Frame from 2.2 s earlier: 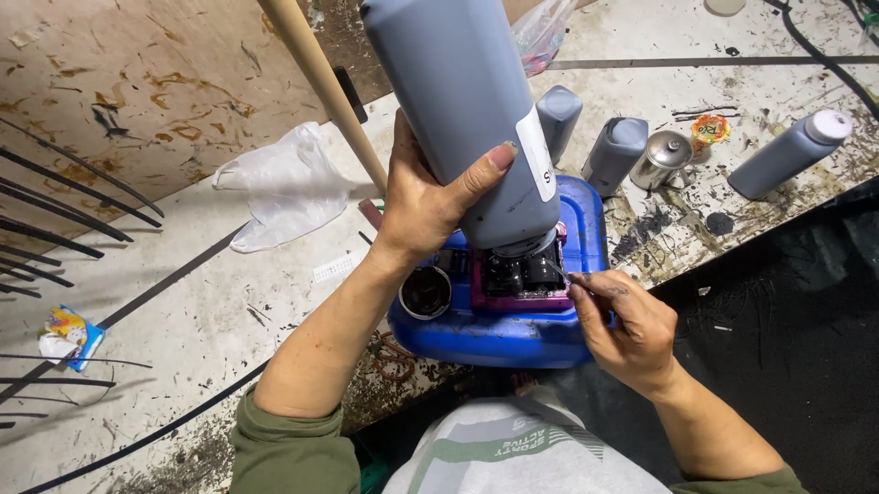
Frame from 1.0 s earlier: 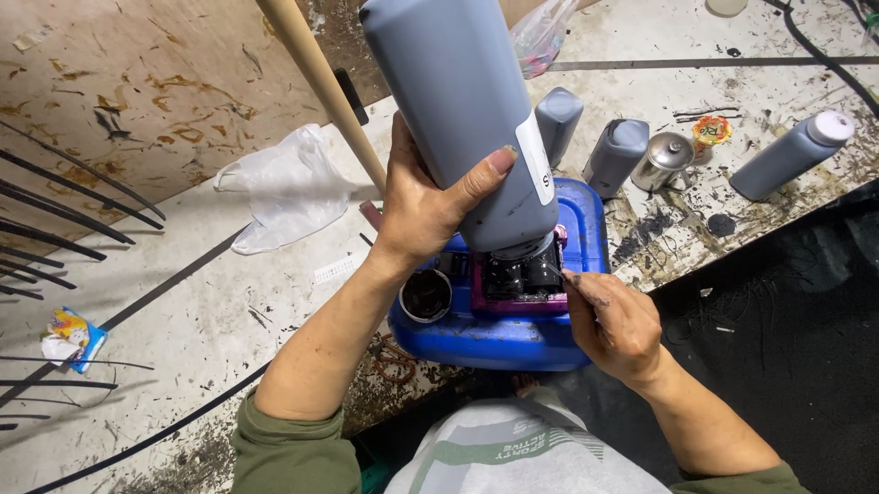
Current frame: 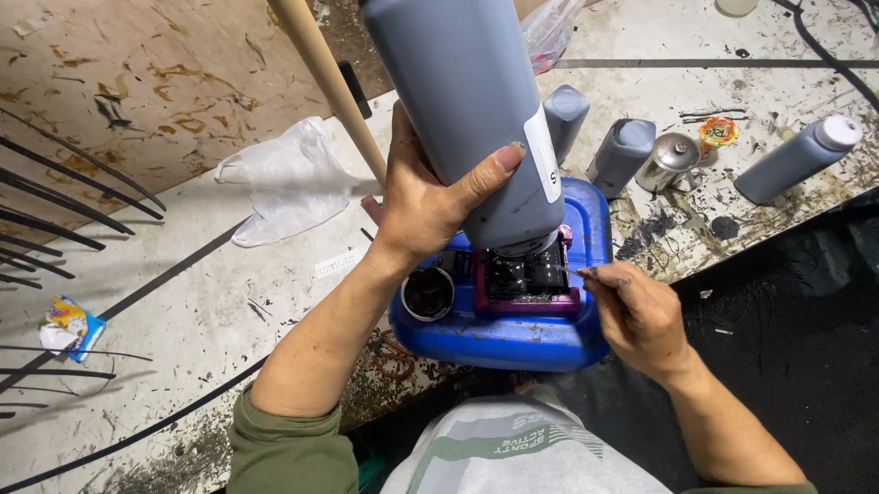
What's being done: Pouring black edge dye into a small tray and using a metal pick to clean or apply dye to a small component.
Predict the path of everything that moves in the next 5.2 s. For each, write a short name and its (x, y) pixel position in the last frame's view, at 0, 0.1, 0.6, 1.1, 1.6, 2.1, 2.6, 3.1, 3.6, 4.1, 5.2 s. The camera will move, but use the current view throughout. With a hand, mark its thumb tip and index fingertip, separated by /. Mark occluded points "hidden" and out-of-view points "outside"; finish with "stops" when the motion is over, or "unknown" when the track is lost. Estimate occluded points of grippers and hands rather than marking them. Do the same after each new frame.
large grey dye bottle with white label: (467, 110) (472, 108) (486, 110) (483, 109) (487, 112) (487, 113) (488, 117) (487, 116) (478, 110) stops
thin metal pick: (566, 269) (571, 266) (570, 261) (589, 260) (580, 251) (593, 248) (587, 253) (570, 254) (582, 271) (583, 252) (579, 249)
left hand: (510, 156)/(450, 90) (516, 155)/(451, 94) (526, 161)/(463, 104) (525, 161)/(461, 105) (527, 161)/(464, 102) (526, 164)/(462, 99) (528, 167)/(466, 104) (528, 165)/(466, 104) (519, 159)/(458, 101) (527, 158)/(468, 92) (519, 156)/(470, 88)
right hand: (594, 285)/(595, 277) (594, 276)/(595, 269) (587, 267)/(584, 260) (640, 263)/(639, 257) (620, 252)/(602, 248) (656, 248)/(633, 243) (620, 262)/(602, 252) (597, 261)/(578, 250) (637, 287)/(620, 273) (602, 265)/(606, 259) (585, 258)/(594, 251)

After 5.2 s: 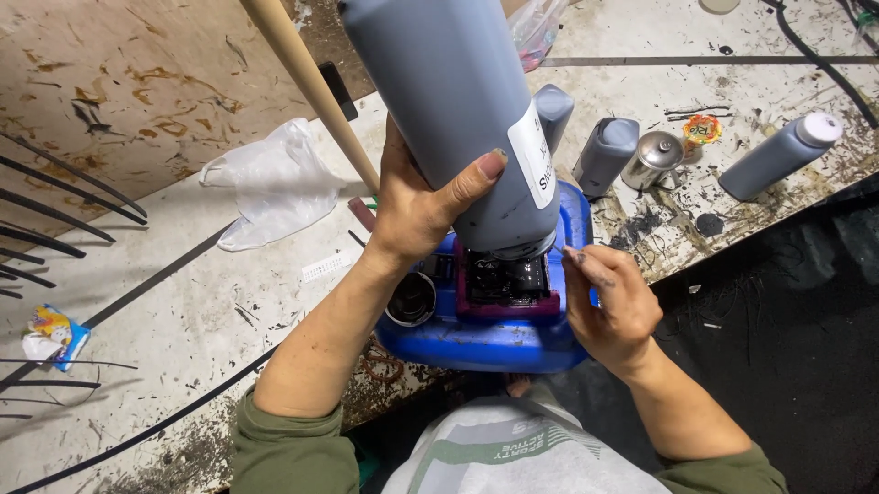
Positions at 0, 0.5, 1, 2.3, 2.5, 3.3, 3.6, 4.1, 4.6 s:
large grey dye bottle with white label: (453, 113) (452, 114) (449, 114) (436, 111) (446, 113) (457, 117) (447, 111) (434, 105) (434, 108)
thin metal pick: (560, 251) (545, 256) (546, 261) (558, 255) (546, 255) (571, 263) (573, 264) (555, 259) (546, 266)
left hand: (494, 161)/(445, 92) (504, 165)/(453, 108) (496, 161)/(451, 112) (471, 158)/(425, 94) (481, 164)/(436, 96) (487, 166)/(442, 97) (477, 161)/(434, 94) (482, 140)/(437, 96) (479, 145)/(440, 101)
right hand: (567, 261)/(575, 254) (545, 251)/(538, 263) (565, 265)/(558, 266) (574, 263)/(577, 253) (556, 259)/(563, 256) (606, 268)/(609, 259) (628, 271)/(628, 264) (561, 269)/(557, 270) (566, 272)/(557, 272)

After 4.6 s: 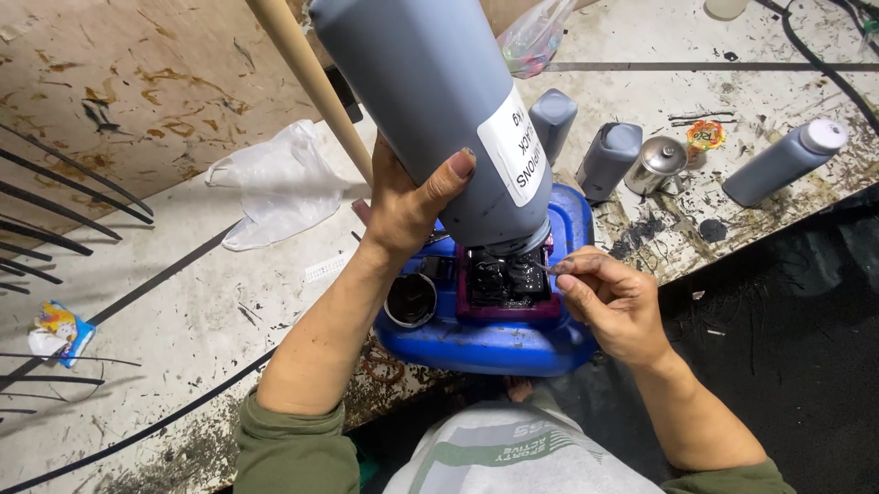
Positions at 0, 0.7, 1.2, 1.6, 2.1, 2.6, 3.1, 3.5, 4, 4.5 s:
large grey dye bottle with white label: (434, 110) (441, 116) (442, 115) (420, 111) (433, 119) (433, 121) (429, 121) (435, 125) stops
thin metal pick: (545, 268) (533, 257) (543, 263) (557, 257) (544, 266) (573, 270) (572, 256) (548, 290) (536, 273) (543, 263)
left hand: (478, 146)/(441, 103) (486, 160)/(451, 109) (472, 158)/(449, 113) (459, 138)/(436, 105) (464, 155)/(439, 119) (455, 164)/(427, 112) (453, 166)/(430, 117) (456, 173)/(427, 119) (450, 178)/(439, 123) (452, 175)/(425, 115)
right hand: (565, 274)/(556, 274) (537, 257)/(536, 264) (553, 265)/(549, 264) (586, 266)/(582, 259) (567, 264)/(557, 263) (637, 271)/(623, 272) (630, 272)/(611, 261) (593, 305)/(573, 288) (557, 288)/(550, 278) (559, 276)/(553, 267)

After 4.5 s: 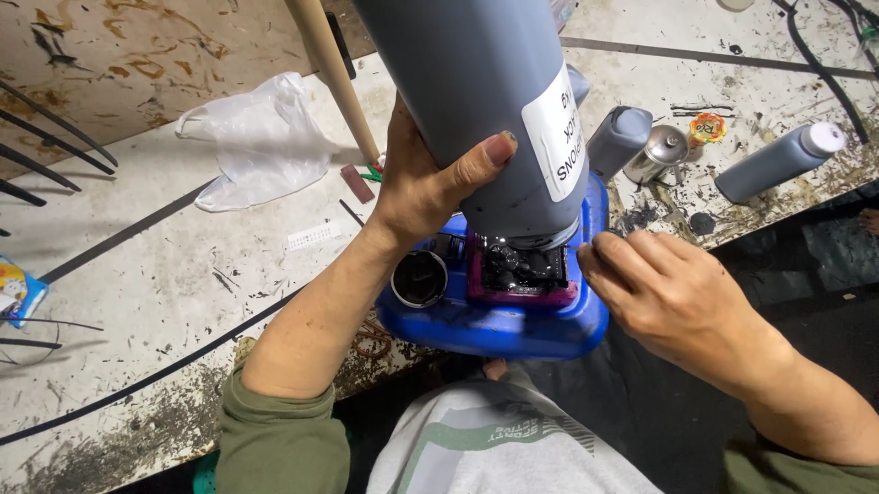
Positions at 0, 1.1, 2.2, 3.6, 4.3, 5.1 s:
large grey dye bottle with white label: (483, 91) (477, 67) (473, 82) (479, 70) (490, 68) (489, 66)
thin metal pick: (574, 248) (584, 241) (552, 252) (576, 247) (590, 260) (586, 199)
left hand: (507, 145)/(474, 73) (527, 140)/(478, 60) (494, 156)/(471, 85) (527, 137)/(457, 26) (530, 104)/(464, 51) (555, 104)/(450, 66)
right hand: (591, 264)/(584, 253) (598, 253)/(601, 251) (556, 242)/(553, 248) (590, 253)/(595, 246) (612, 279)/(625, 276) (595, 212)/(588, 215)

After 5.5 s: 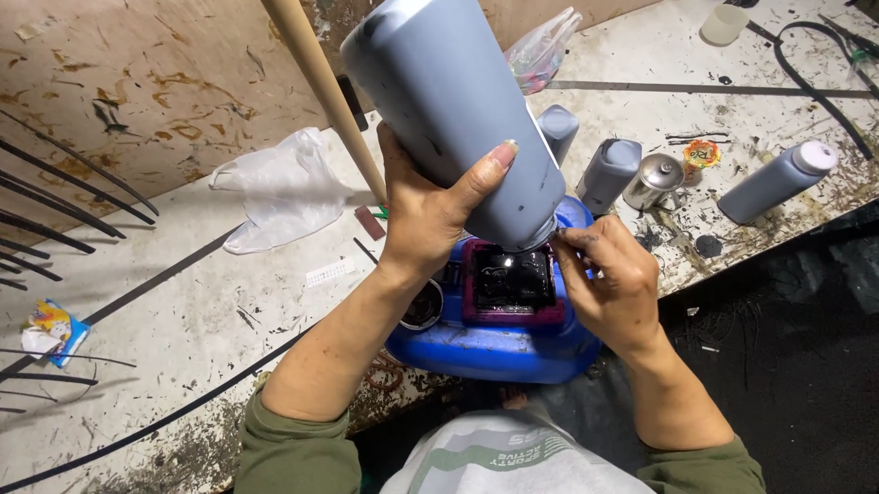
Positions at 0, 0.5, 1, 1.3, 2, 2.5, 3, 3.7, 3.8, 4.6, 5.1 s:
large grey dye bottle with white label: (456, 118) (452, 121) (439, 116) (436, 115) (454, 122) (451, 123) (431, 113) (456, 119) (458, 119) (464, 124) (473, 130)
thin metal pick: (554, 235) (543, 250) (556, 255) (564, 254) (545, 251) (544, 258) (546, 256) (540, 264) (540, 264) (555, 269) (559, 288)
left hand: (504, 152)/(429, 111) (492, 161)/(427, 88) (490, 154)/(407, 62) (478, 148)/(397, 59) (487, 170)/(429, 84) (490, 169)/(449, 96) (472, 159)/(426, 76) (480, 178)/(432, 84) (483, 179)/(431, 84) (488, 181)/(436, 84) (492, 185)/(445, 91)
right hand: (557, 242)/(561, 234) (551, 261)/(557, 257) (575, 262)/(579, 256) (599, 266)/(610, 262) (546, 253)/(550, 243) (544, 258)/(549, 256) (557, 264)/(564, 257) (549, 273)/(558, 265) (547, 273)/(559, 267) (584, 279)/(596, 269) (587, 291)/(586, 294)

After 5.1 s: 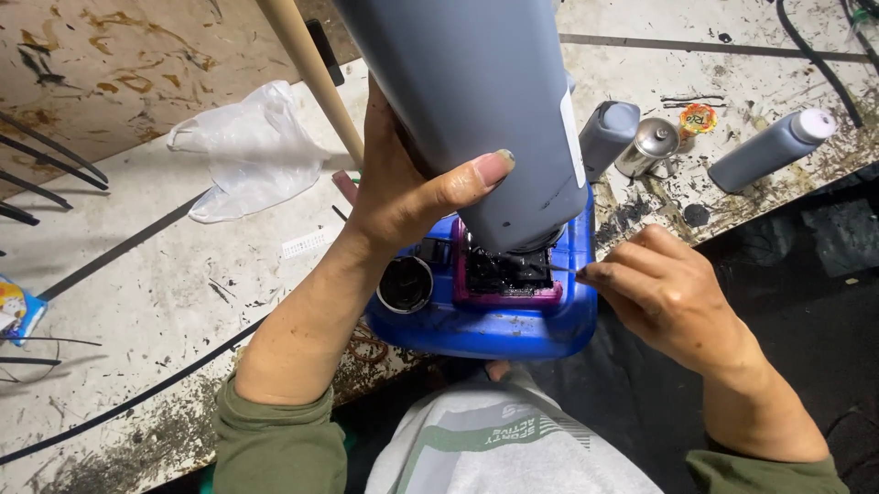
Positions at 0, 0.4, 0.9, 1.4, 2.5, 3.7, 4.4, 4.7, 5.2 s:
large grey dye bottle with white label: (477, 93) (468, 101) (484, 99) (475, 96) (477, 93) (465, 97) (514, 87) (505, 79) (504, 87)
thin metal pick: (559, 269) (549, 251) (554, 262) (580, 260) (568, 254) (544, 239) (581, 256) stops
left hand: (499, 161)/(442, 42) (491, 171)/(425, 46) (506, 170)/(441, 44) (499, 168)/(434, 45) (505, 171)/(438, 45) (500, 182)/(427, 55) (528, 160)/(490, 31) (505, 76)/(502, 26) (499, 79)/(498, 34)
right hand: (590, 273)/(587, 276) (564, 253)/(571, 256) (572, 267)/(568, 265) (622, 272)/(628, 273) (611, 262)/(611, 262) (568, 242)/(553, 235) (591, 186)/(575, 35) (532, 100)/outside (521, 141)/(517, 8)

